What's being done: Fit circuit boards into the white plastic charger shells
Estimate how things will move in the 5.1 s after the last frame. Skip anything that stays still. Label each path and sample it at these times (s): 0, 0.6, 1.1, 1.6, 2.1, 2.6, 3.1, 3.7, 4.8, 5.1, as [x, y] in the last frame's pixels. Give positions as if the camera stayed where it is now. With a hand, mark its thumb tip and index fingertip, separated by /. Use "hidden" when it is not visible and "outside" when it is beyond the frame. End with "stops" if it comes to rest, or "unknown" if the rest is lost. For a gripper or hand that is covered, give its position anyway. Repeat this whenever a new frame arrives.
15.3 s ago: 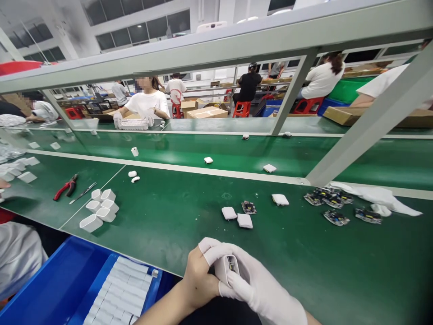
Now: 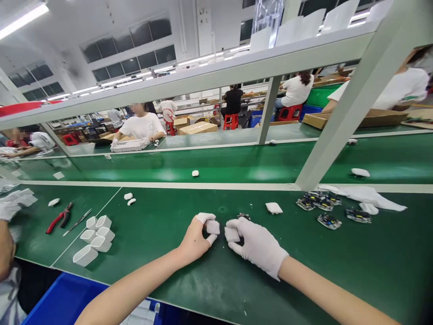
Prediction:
circuit board with white pad: [213, 227] [236, 230] hidden hidden hidden [230, 213] stops
circuit board with white pad: [232, 235] hidden hidden [226, 236] [225, 237] [229, 231] [228, 231] [218, 247] [211, 249] [210, 247]
white plastic charger shell: [104, 223] [104, 223] [104, 223] [119, 217] [176, 212] [177, 208] [208, 244] [218, 261] [215, 260] [216, 265]
white plastic charger shell: [106, 235] [106, 235] [106, 235] [119, 227] [174, 223] stops
white plastic charger shell: [101, 244] [101, 244] [101, 244] [118, 239] [169, 241] stops
white plastic charger shell: [85, 256] [85, 256] [85, 256] [103, 242] [164, 229] stops
white plastic charger shell: [88, 236] [88, 236] [88, 236] [102, 229] [163, 217] [161, 220] stops
white plastic charger shell: [91, 222] [91, 222] [91, 222] [109, 219] [169, 208] stops
left hand: [213, 235]/[216, 220] [205, 221]/[204, 206] [82, 210]/[88, 211] [122, 205]/[129, 209] [185, 201]/[186, 210] [176, 212]/[178, 210] [219, 254]/[214, 246] [218, 276]/[216, 253] [218, 269]/[215, 251] [219, 272]/[217, 254]
right hand: [233, 243]/[228, 230] [230, 224]/[224, 225] unknown

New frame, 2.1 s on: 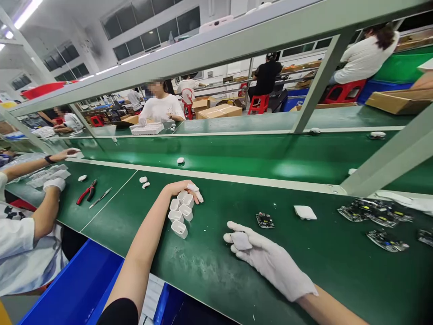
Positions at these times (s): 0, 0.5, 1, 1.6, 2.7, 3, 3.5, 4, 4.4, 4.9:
circuit board with white pad: [242, 241] [249, 237] [247, 237] [232, 250] [223, 250] [223, 250] [226, 252] [226, 252] [229, 257] [228, 253]
white plastic charger shell: [188, 201] [190, 198] [220, 240] [229, 258] [227, 257] [227, 262] stops
left hand: [198, 191]/[199, 200] [188, 201]/[190, 199] [231, 253]/[226, 242] [228, 273]/[228, 250] [228, 267]/[228, 248] [229, 270]/[229, 253] [234, 279]/[229, 255] [229, 277]/[228, 255] [233, 279]/[229, 257] [233, 278]/[228, 256]
right hand: [246, 229]/[231, 222] [250, 224]/[236, 222] [245, 234]/[238, 222] [232, 265]/[229, 243] [230, 261]/[227, 229] [231, 267]/[220, 240] [230, 268]/[226, 248] [236, 264]/[221, 244] [231, 270]/[226, 235] [235, 269]/[221, 245]

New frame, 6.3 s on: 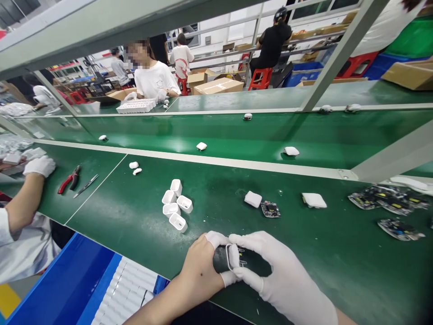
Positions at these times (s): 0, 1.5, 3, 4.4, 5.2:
white plastic charger shell: [231, 257] [236, 258] [239, 264] [253, 284] hidden
left hand: [233, 272]/[230, 250] [230, 271]/[232, 250] [231, 273]/[230, 252] [246, 281]/[234, 249] [248, 294]/[236, 262]
right hand: [240, 262]/[230, 242] [238, 265]/[223, 243] [237, 263]/[227, 242] [237, 262]/[228, 234] [237, 277]/[232, 271]

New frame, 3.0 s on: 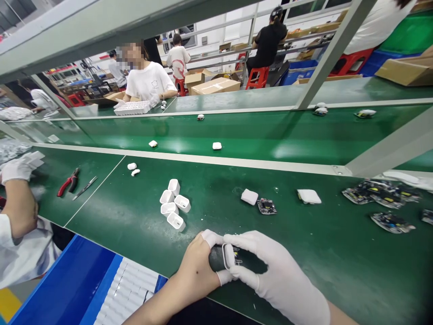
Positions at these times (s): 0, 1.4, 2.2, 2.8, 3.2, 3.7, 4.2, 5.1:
white plastic charger shell: [229, 256] [233, 269] hidden hidden hidden hidden hidden [246, 146]
left hand: [228, 269]/[227, 249] [242, 276]/[230, 246] [243, 288]/[232, 258] [239, 249]/[243, 271] [249, 261]/[279, 319] [243, 282]/outside [248, 300]/[244, 306] [183, 216]/[192, 212]
right hand: [233, 259]/[223, 239] [233, 257]/[224, 231] [232, 272]/[227, 266] [233, 281]/[237, 267] outside outside outside/[245, 301] [246, 144]/[249, 143]

